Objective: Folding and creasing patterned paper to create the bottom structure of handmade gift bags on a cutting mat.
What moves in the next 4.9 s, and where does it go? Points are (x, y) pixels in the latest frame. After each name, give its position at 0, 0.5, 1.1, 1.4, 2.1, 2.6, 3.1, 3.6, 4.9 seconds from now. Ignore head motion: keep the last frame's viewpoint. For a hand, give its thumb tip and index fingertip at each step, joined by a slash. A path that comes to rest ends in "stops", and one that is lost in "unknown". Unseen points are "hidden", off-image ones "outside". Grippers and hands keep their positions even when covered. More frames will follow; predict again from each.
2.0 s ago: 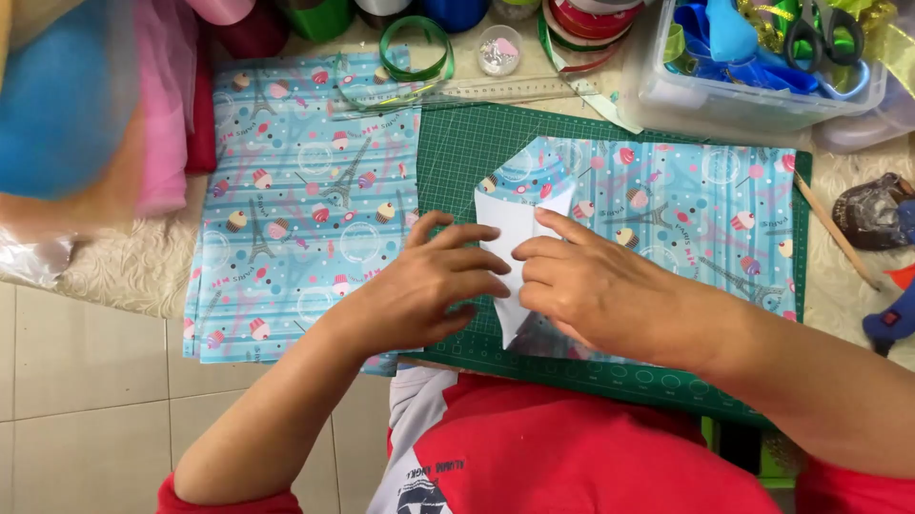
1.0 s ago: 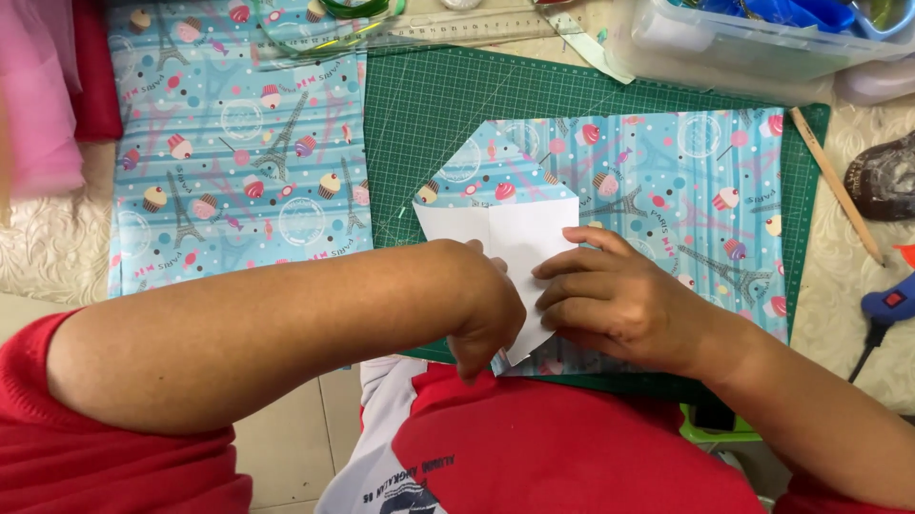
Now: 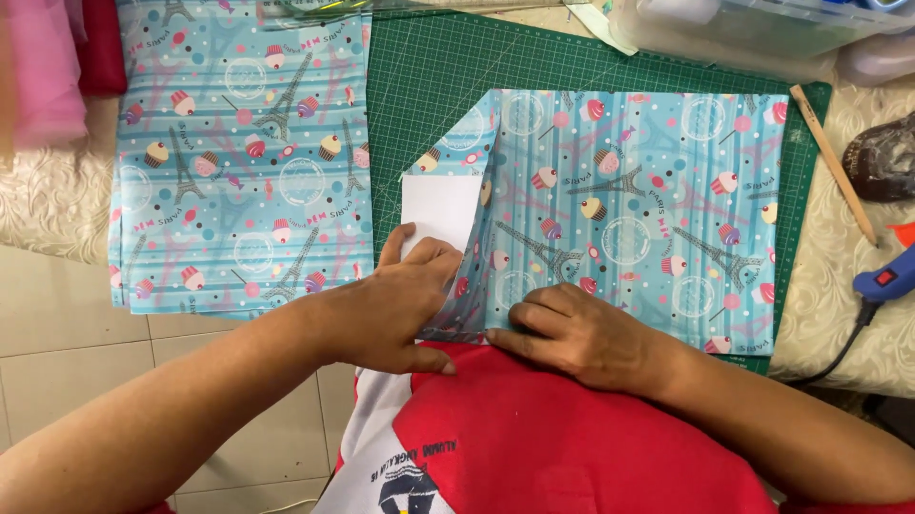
blue patterned paper gift bag: (600, 221) (600, 223) (600, 223) (598, 223) (605, 213) (609, 209) (615, 201) (615, 197) (602, 198)
left hand: (450, 362)/(421, 327) (466, 352)/(450, 334) (460, 345)/(457, 335) (452, 333)/(447, 328) (505, 286)/(478, 257) (514, 277)/(499, 221) (502, 326)/(512, 285) (500, 319)/(509, 280) (480, 275)/(516, 239)
right hand: (517, 355)/(496, 333) (515, 351)/(492, 333) (515, 348)/(491, 333) (514, 347)/(492, 333) (528, 282)/(541, 272) (528, 242)/(541, 248) (524, 243)/(534, 242) (525, 242)/(537, 240) (506, 316)/(482, 296)

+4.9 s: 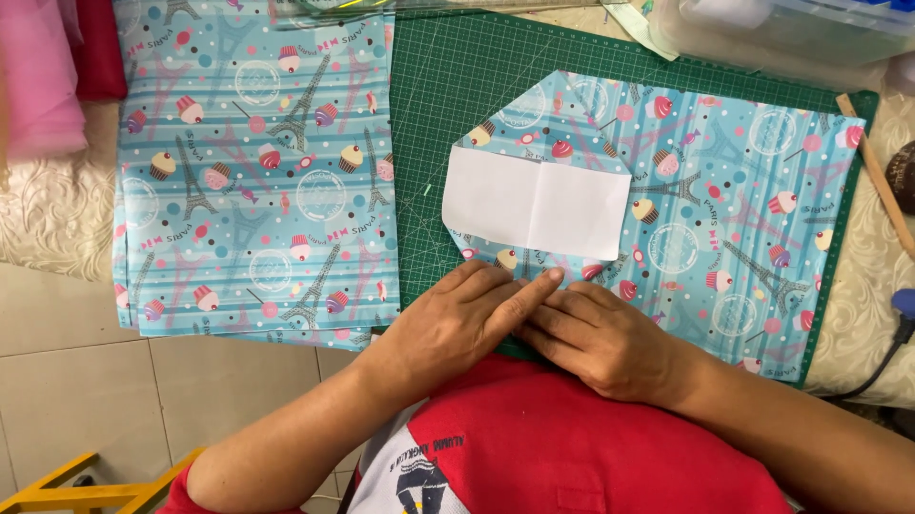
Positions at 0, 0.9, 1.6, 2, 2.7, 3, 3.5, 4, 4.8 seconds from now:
blue patterned paper gift bag: (646, 223) (646, 223) (650, 224) (651, 223) (651, 228) (659, 217) (482, 123) (534, 149) (521, 140)
wooden stick: (881, 183) (881, 183) (881, 183) (881, 183) (881, 183) (881, 183) (849, 115) (834, 167) (728, 262)
left hand: (513, 301)/(554, 266) (517, 307)/(546, 278) (524, 313)/(533, 280) (485, 289)/(487, 251) (573, 92)/(554, 34) (577, 95)/(569, 92) (336, 202)/(323, 196) (445, 302)/(426, 198) (619, 313)/(635, 235)
right hand: (540, 344)/(512, 320) (555, 342)/(536, 316) (539, 344)/(530, 313) (545, 347)/(533, 312) (545, 351)/(537, 316) (565, 362)/(547, 343) (863, 134)/(851, 112) (855, 165)/(858, 158) (688, 231)/(675, 216)

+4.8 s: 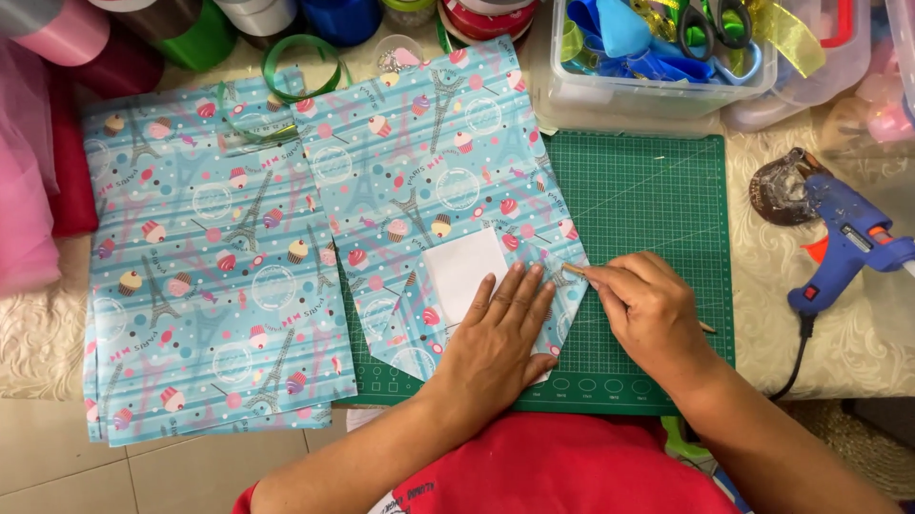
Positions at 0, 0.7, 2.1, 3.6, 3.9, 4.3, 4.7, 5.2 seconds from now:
wooden stick: (636, 297) (588, 273) (574, 262) (630, 349) (618, 378) (616, 382) (626, 303) (551, 259)
left hand: (557, 357)/(553, 285) (558, 358)/(550, 286) (555, 364)/(543, 295) (545, 395)/(536, 292) stops
right hand: (593, 276)/(577, 266) (546, 248)/(540, 256) (534, 242)/(532, 253) (582, 330)/(580, 343) (563, 368)/(575, 386) (563, 373)/(575, 395) (591, 274)/(591, 290) (522, 233)/(519, 248)

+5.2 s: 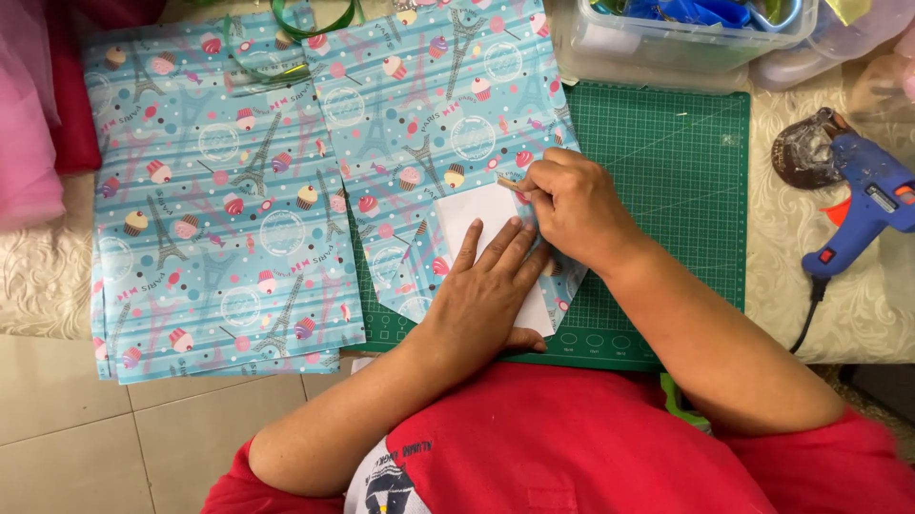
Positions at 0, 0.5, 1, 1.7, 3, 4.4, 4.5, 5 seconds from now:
blue patterned paper gift bag: (460, 171) (461, 169) (461, 170) (464, 171) (469, 184) (568, 138) (568, 141) (570, 128)
wooden stick: (565, 213) (596, 245) (598, 238) (626, 246) (612, 154) (733, 132) stops
left hand: (549, 350)/(549, 244) (551, 350)/(533, 257) (551, 350)/(533, 255) (553, 349)/(532, 254) (338, 213)/(299, 174) (460, 96)/(413, 39) (486, 179)/(476, 136) (500, 312)/(499, 261)
right hand: (537, 185)/(534, 199) (576, 224)/(568, 233) (585, 220)/(573, 221) (614, 225)/(603, 229) (583, 126)/(586, 107) (704, 130)/(754, 71) (699, 185)/(711, 153) (573, 332)/(587, 269)

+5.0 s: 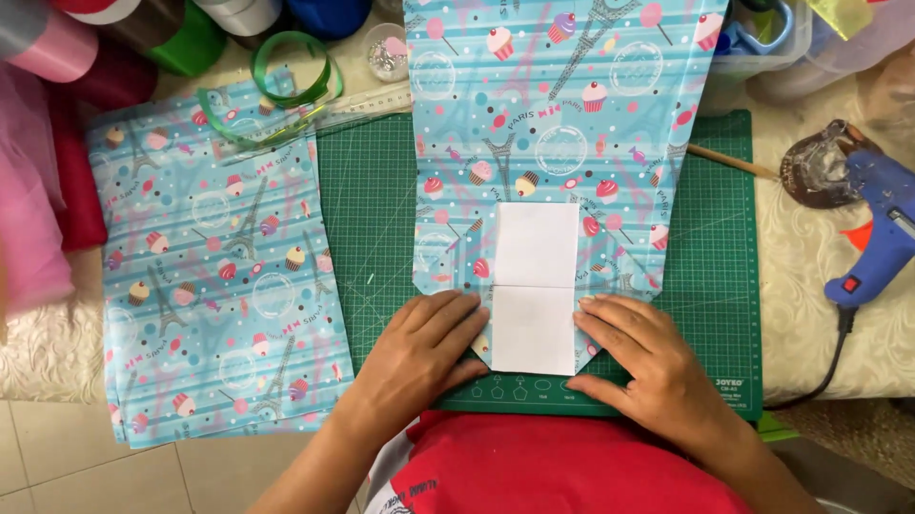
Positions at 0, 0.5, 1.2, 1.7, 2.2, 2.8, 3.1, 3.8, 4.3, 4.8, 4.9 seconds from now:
blue patterned paper gift bag: (548, 174) (547, 162) (553, 149) stops
left hand: (490, 365)/(485, 313) (484, 317)/(476, 313) (560, 383)/(544, 293) (561, 400)/(544, 299) (560, 410)/(543, 302) (560, 410)/(543, 302) (560, 411)/(543, 302) (561, 408)/(543, 303) (561, 407)/(542, 302) (569, 417)/(561, 295) (571, 420)/(565, 292)
right hand: (569, 381)/(576, 317) (593, 335)/(598, 318) (595, 287)/(610, 288) (565, 355)/(568, 292) (559, 364)/(570, 289) (558, 363)/(568, 291) (558, 363)/(568, 290) (559, 361)/(568, 290) (559, 362)/(569, 291) (580, 326)/(567, 287) (589, 316)/(565, 284)

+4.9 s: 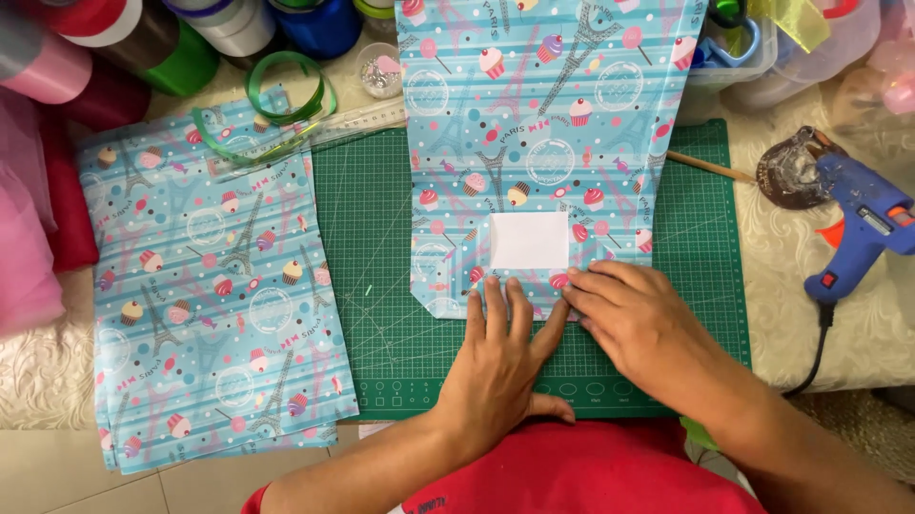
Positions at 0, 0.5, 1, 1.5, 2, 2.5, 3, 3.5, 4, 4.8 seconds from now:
left hand: (573, 423)/(562, 296) (582, 426)/(571, 297) (581, 422)/(570, 296) (581, 421)/(569, 296) (581, 421)/(565, 296) (577, 425)/(558, 306) (511, 322)/(492, 311) (477, 301)/(489, 299) (502, 312)/(493, 298) (488, 297)/(460, 301)
right hand: (587, 319)/(562, 288) (530, 243)/(517, 208) (577, 259)/(561, 237) (573, 268)/(565, 265) (560, 282)/(539, 249) (559, 307)/(525, 285) (550, 321)/(519, 298) (559, 321)/(540, 295) (574, 308)/(553, 270) (583, 289)/(599, 298)

